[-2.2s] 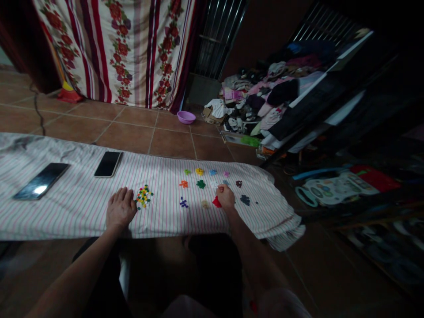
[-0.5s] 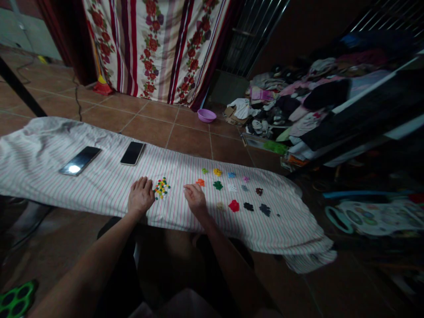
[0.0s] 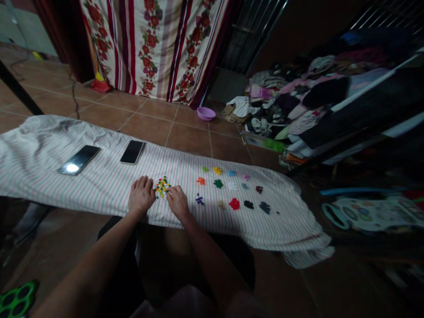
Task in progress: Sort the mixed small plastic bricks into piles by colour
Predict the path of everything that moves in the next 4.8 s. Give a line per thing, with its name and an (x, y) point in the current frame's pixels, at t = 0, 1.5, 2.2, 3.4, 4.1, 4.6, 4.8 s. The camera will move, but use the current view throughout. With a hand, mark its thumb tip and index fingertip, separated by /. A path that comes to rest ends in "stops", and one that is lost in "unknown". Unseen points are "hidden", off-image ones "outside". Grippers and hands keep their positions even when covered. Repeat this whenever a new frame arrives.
small green brick: hidden (173, 188) (220, 185) hidden hidden hidden hidden
right hand: (168, 194)/(165, 191) (173, 192)/(171, 190) (222, 189)/(219, 185) (179, 192)/(174, 188) (171, 193)/(169, 189) stops

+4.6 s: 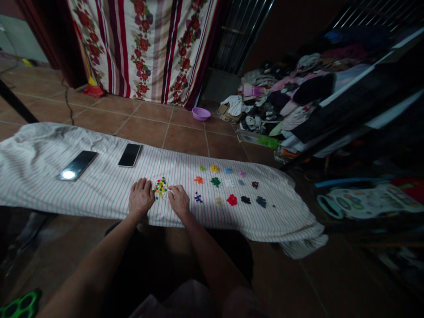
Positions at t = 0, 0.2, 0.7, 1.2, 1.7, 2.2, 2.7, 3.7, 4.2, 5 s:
small white brick: hidden hidden (167, 192) (172, 192) (208, 186) (220, 186) hidden hidden hidden hidden
right hand: (171, 192)/(168, 188) (172, 193)/(166, 187) (169, 193)/(168, 191) (174, 194)/(172, 192) (210, 187)/(208, 186) (219, 187)/(218, 185) (218, 191)/(215, 187) (204, 202)/(197, 197) (203, 200)/(198, 196) (189, 202)/(183, 197)

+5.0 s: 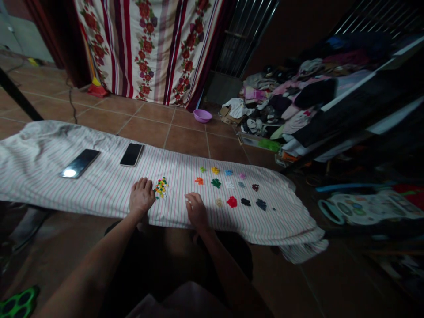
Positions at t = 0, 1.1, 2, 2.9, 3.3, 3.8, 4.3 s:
small yellow brick: hidden hidden (172, 195) (179, 208) (193, 192) (220, 171) hidden
left hand: (151, 189)/(152, 182) (150, 190)/(151, 182) (158, 205)/(152, 192) (162, 212)/(159, 202) (160, 214)/(158, 202) (162, 214)/(160, 199) (162, 213)/(162, 198)
right hand: (189, 202)/(183, 197) (167, 191)/(165, 190) (173, 197)/(171, 194) (181, 211)/(177, 208) (195, 195)/(191, 192) (222, 173)/(218, 170) (222, 171)/(218, 168)

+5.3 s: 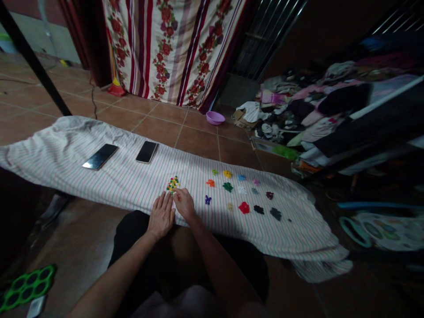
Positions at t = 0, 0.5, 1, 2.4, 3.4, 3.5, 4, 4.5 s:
small green brick: hidden hidden hidden (193, 186) (231, 183) (231, 184) hidden hidden
left hand: (173, 209)/(173, 197) (171, 208)/(174, 197) (166, 210)/(173, 199) (177, 194)/(172, 179) stops
right hand: (176, 195)/(172, 190) (175, 196)/(172, 190) (174, 195)/(171, 191) (195, 188)/(192, 185) (234, 186)/(229, 184) stops

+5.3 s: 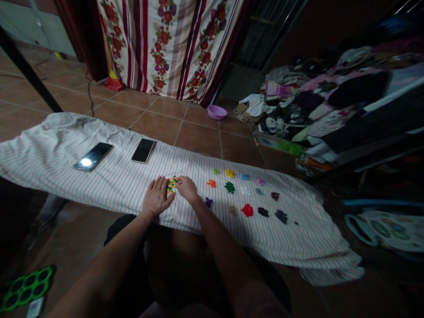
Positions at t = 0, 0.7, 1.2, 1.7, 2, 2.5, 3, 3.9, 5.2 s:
small green brick: (176, 179) (176, 181) (199, 179) (234, 185) (233, 186) hidden hidden hidden hidden
right hand: (177, 184)/(175, 183) (178, 182)/(177, 182) (199, 181)/(198, 178) (238, 188)/(234, 184) (238, 188)/(233, 184) (236, 189)/(231, 184) (237, 192)/(232, 187) (217, 182)/(211, 178) (181, 193)/(177, 192)

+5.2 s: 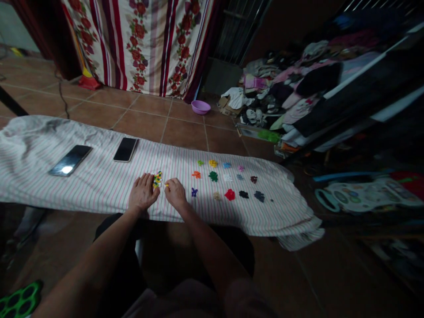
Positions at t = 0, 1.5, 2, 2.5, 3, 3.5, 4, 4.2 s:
small yellow brick: (166, 185) (218, 171) (218, 165) (217, 165) hidden hidden hidden hidden
right hand: (168, 187)/(164, 186) (220, 174)/(217, 171) (219, 168)/(216, 165) (220, 169)/(216, 165) (219, 167)/(215, 163) (174, 177)/(169, 175) (163, 179)/(161, 177) (162, 179)/(161, 177)

